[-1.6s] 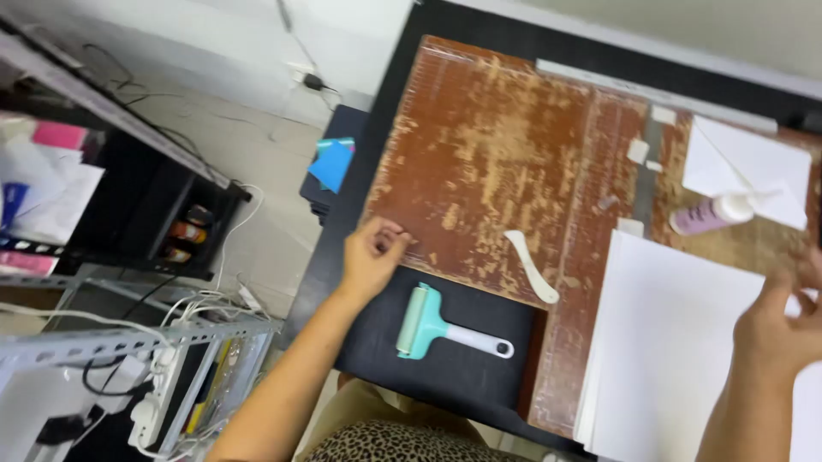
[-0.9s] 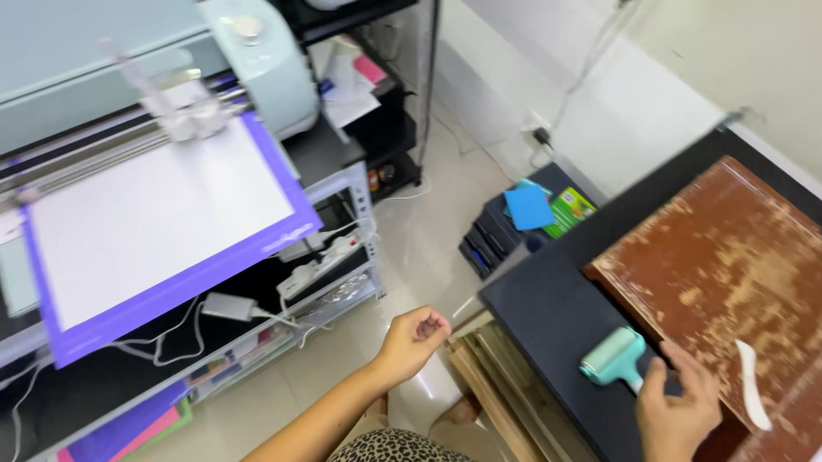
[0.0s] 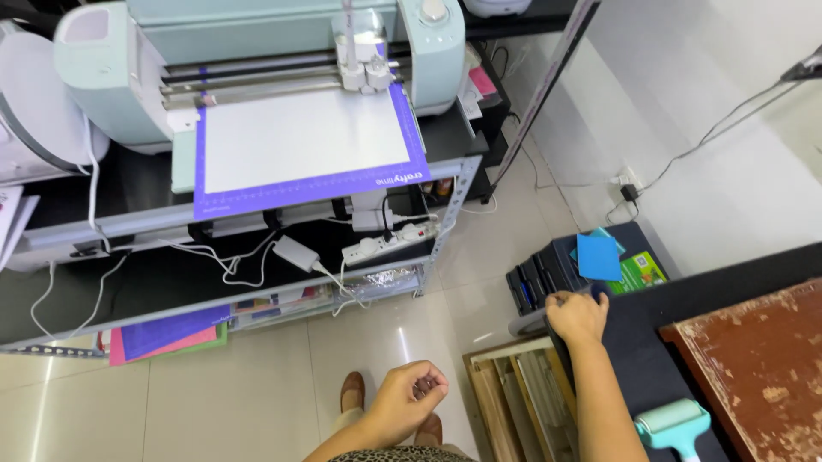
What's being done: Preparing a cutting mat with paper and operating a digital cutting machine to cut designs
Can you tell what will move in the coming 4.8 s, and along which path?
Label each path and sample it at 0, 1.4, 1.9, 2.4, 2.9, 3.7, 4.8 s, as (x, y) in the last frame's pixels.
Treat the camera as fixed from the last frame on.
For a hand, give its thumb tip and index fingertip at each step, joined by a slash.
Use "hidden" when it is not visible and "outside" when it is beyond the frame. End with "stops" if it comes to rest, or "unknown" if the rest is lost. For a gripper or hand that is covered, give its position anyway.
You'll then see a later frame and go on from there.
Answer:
left hand: (445, 387)/(445, 392) (336, 332)/(336, 338) (350, 326)/(349, 331) (370, 305)/(368, 311) (383, 302)/(380, 306) (380, 304)/(379, 307) (387, 303)/(385, 308)

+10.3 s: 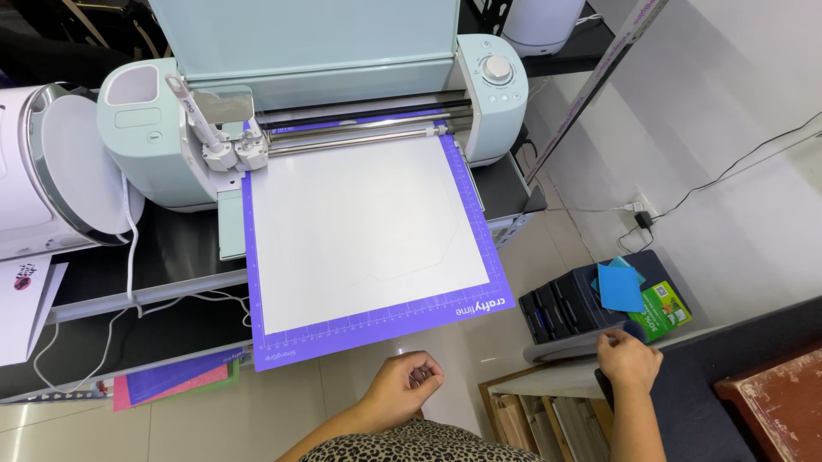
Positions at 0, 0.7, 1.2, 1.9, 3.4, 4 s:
left hand: (441, 378)/(441, 383) (438, 383)/(440, 388) (438, 381)/(440, 385) (439, 381)/(440, 384) (413, 378)/(414, 372) (408, 380)/(413, 381)
right hand: (608, 338)/(600, 340) (607, 338)/(601, 339) (607, 338)/(601, 339) (608, 339)/(599, 340) (508, 74)/(514, 61) (529, 48)/(517, 61)

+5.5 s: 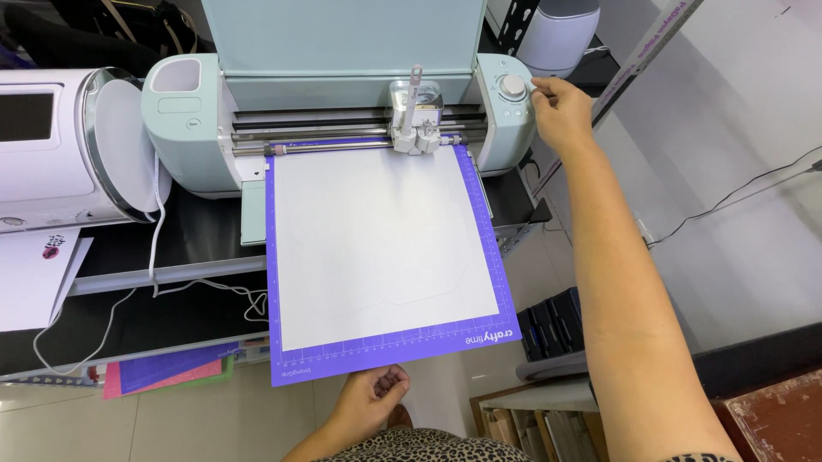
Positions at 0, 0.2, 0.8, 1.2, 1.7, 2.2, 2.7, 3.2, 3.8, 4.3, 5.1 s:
left hand: (406, 384)/(409, 389) (405, 383)/(407, 389) (405, 382)/(407, 388) (405, 381)/(407, 386) (405, 378)/(408, 380) (416, 376)/(417, 382) (401, 377)/(404, 379) (403, 379)/(406, 383) (409, 376)/(412, 380) (405, 376)/(408, 375) (409, 373)/(409, 372)
right hand: (538, 94)/(531, 82) (538, 95)/(531, 82) (539, 97)/(531, 82) (529, 84)/(529, 78) (517, 92)/(516, 77) (521, 90)/(514, 72) (533, 88)/(519, 75) (513, 92)/(514, 77) (505, 94)/(519, 82) (529, 65)/(518, 67) (514, 92)/(508, 78)

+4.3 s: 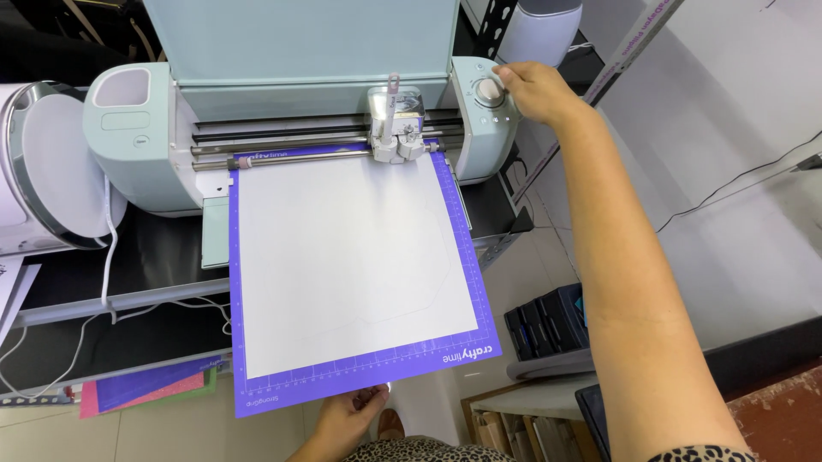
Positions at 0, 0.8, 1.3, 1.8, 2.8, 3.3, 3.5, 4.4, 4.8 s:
left hand: (385, 395)/(387, 393) (389, 392)/(389, 389) (390, 394)/(392, 393) (364, 388)/(358, 391) (263, 358)/(266, 334) (269, 374)/(262, 341) (269, 377)/(262, 341) (259, 373)/(265, 341) (281, 388)/(279, 356)
right hand: (505, 70)/(495, 71) (490, 98)/(484, 83) (482, 95)/(493, 87) (516, 52)/(511, 60) (484, 100)/(504, 81) (486, 97)/(493, 81) (509, 83)/(510, 57) (492, 159)/(485, 120) (463, 206)/(470, 167)

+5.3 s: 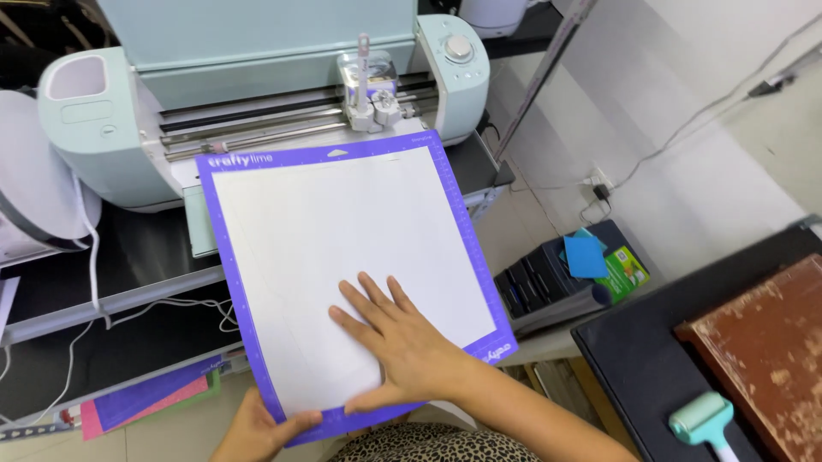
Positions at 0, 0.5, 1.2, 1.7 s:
purple cutting mat: (349, 269) (472, 281) outside outside
white paper sheet: (349, 267) (483, 389) outside outside
left hand: (318, 415)/(305, 370) outside outside outside
right hand: (348, 414)/(331, 309) outside/(536, 383) outside outside

